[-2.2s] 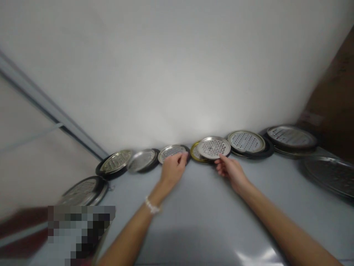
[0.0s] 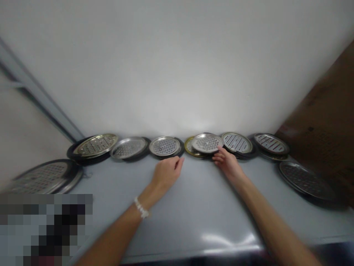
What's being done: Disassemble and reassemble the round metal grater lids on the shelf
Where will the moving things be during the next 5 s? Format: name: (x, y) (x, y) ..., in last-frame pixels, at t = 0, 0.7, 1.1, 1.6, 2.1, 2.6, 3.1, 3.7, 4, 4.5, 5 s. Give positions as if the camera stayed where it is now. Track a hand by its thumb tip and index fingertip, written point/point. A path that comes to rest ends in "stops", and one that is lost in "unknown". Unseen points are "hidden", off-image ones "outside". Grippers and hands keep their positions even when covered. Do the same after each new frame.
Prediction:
perforated steel lid: (207, 143) (210, 147) (208, 151) (211, 153) (207, 150) (194, 161) (187, 175) (167, 185) (161, 186) (160, 188) (150, 187)
round black base: hidden hidden hidden hidden (209, 159) (200, 166) (194, 177) (200, 178) (202, 178) (204, 181) (204, 183)
left hand: (182, 159)/(178, 169) (183, 160)/(179, 170) (182, 158)/(182, 165) (182, 157)/(182, 163) (189, 158)/(189, 156) (185, 155)/(185, 157) (180, 170)/(177, 170) (167, 169)/(172, 165) (163, 169)/(170, 165) (176, 170)/(180, 167) (182, 178)/(188, 176)
right hand: (217, 147)/(218, 151) (223, 151)/(223, 154) (221, 154)/(219, 157) (224, 150)/(223, 155) (222, 151)/(221, 156) (210, 157)/(210, 163) (203, 160)/(208, 179) (205, 168)/(208, 171) (212, 168)/(207, 162) (211, 168)/(208, 165) (211, 170)/(209, 166)

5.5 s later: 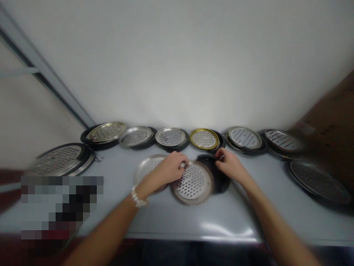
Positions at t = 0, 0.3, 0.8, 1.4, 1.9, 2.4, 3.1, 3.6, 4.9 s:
round black base: (214, 174) (226, 171) (236, 170) stops
left hand: (180, 168)/(189, 167) (181, 168)/(189, 167) (189, 165)/(196, 162) (185, 160)/(189, 159) (187, 162)/(190, 163) (187, 163)/(191, 163) (187, 163)/(191, 163) (187, 163)/(191, 164) (184, 157)/(188, 155)
right hand: (219, 163)/(216, 158) (235, 158)/(231, 154) (203, 169)/(201, 166) (200, 176)/(199, 172) (197, 179)/(195, 171) (196, 194)/(191, 170) (192, 187)/(196, 172) (196, 198)/(191, 169) (197, 195)/(191, 165)

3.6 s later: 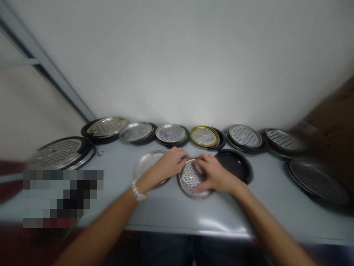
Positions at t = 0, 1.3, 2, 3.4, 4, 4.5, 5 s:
flat perforated metal disc: (196, 177) (196, 175) (222, 144) (221, 144) (221, 145) (223, 143) (224, 143)
small wire hook: hidden hidden hidden (207, 174) (205, 178) (194, 154) (189, 152)
left hand: (187, 160)/(191, 160) (183, 153)/(187, 152) (201, 177)/(201, 178) (203, 180)/(203, 179) (203, 181)/(200, 181) (196, 154)/(193, 159) (190, 150)/(187, 152)
right hand: (194, 193)/(190, 165) (195, 191)/(190, 162) (236, 137)/(217, 138) (235, 136)/(213, 140) (235, 135)/(211, 139) (237, 136)/(216, 138) (235, 135)/(218, 137)

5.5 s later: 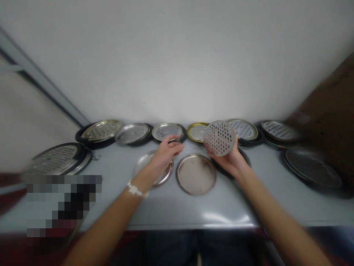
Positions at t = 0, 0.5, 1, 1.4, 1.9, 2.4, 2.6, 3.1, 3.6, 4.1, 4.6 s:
flat perforated metal disc: (220, 138) (222, 139) (227, 218) (236, 197) (237, 201) (230, 211) (227, 211) (232, 209) (236, 204) (224, 207) (162, 179)
small wire hook: (179, 143) (181, 152) hidden hidden hidden hidden hidden (169, 156) stops
left hand: (185, 146)/(180, 138) (182, 153)/(183, 155) (181, 158)/(182, 161) (184, 158)/(186, 161) (183, 157)/(185, 160) (178, 155)/(180, 157) (174, 155)/(180, 155) (162, 150)/(169, 149) (145, 152)/(150, 154) (147, 145)/(148, 146) (150, 153)/(151, 153)
right hand: (232, 129)/(212, 133) (237, 135)/(220, 135) (236, 228)/(234, 190) (235, 196)/(240, 176) (240, 203)/(242, 180) (235, 211)/(236, 187) (232, 210)/(233, 188) (240, 207)/(242, 187) (245, 204)/(247, 185) (244, 207)/(244, 185) (191, 188)/(189, 166)

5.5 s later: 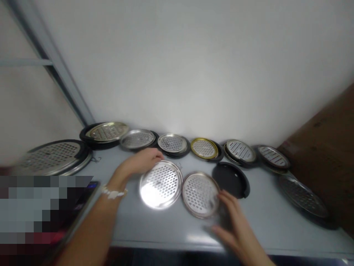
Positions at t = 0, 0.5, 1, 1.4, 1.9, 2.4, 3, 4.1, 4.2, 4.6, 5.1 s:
perforated steel lid: (160, 185) (159, 168) (188, 159) (206, 162) (198, 177) (194, 183) (194, 183) (189, 194) (189, 195) (189, 195) (194, 185)
shallow round metal tray: (201, 195) (201, 195) (201, 195) (201, 195) (201, 195) hidden hidden (188, 197) (188, 198) (188, 198) (193, 190)
left hand: (162, 159)/(165, 163) (156, 145)/(160, 148) (173, 147)/(175, 140) (187, 153)/(190, 143) (181, 162)/(189, 158) (187, 166)/(193, 162) (190, 169)/(194, 166) (191, 171)/(188, 173) (191, 171)/(188, 173) (191, 170)/(188, 173) (188, 159)/(189, 164)
right hand: (214, 223)/(217, 197) (204, 217)/(204, 197) (204, 212)/(205, 196) (225, 168)/(216, 173) (213, 178)/(214, 174) (209, 184)/(209, 177) (193, 206)/(206, 176) (185, 224)/(196, 177) (186, 224)/(195, 177) (186, 225)/(199, 176) (209, 187)/(210, 178)

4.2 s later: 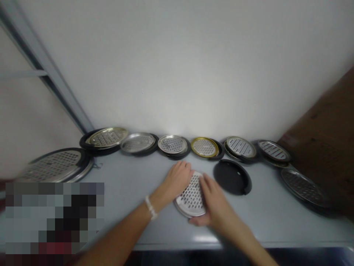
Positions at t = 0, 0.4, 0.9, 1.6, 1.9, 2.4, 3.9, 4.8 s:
perforated steel lid: (192, 194) (193, 194) (197, 184) (206, 183) (203, 176) (206, 180) (209, 186) (232, 183)
shallow round metal tray: (191, 197) (192, 197) (196, 189) (206, 187) (202, 180) (207, 183) (211, 190) hidden
round black base: (232, 177) (232, 177) (232, 177) (232, 177) (234, 176) (217, 180) (216, 188) (236, 184)
left hand: (193, 171)/(190, 172) (192, 170)/(189, 173) (189, 159)/(190, 163) (196, 164)/(196, 174) (193, 161)/(193, 170) (197, 167)/(196, 175) (198, 177)/(201, 169) (177, 166)/(181, 165)
right hand: (191, 223)/(197, 176) (191, 224)/(201, 175) (211, 185)/(211, 176) (219, 176)/(216, 185) (242, 176)/(245, 171) (232, 188)/(231, 180) (230, 187)/(226, 181) (246, 171)/(246, 166)

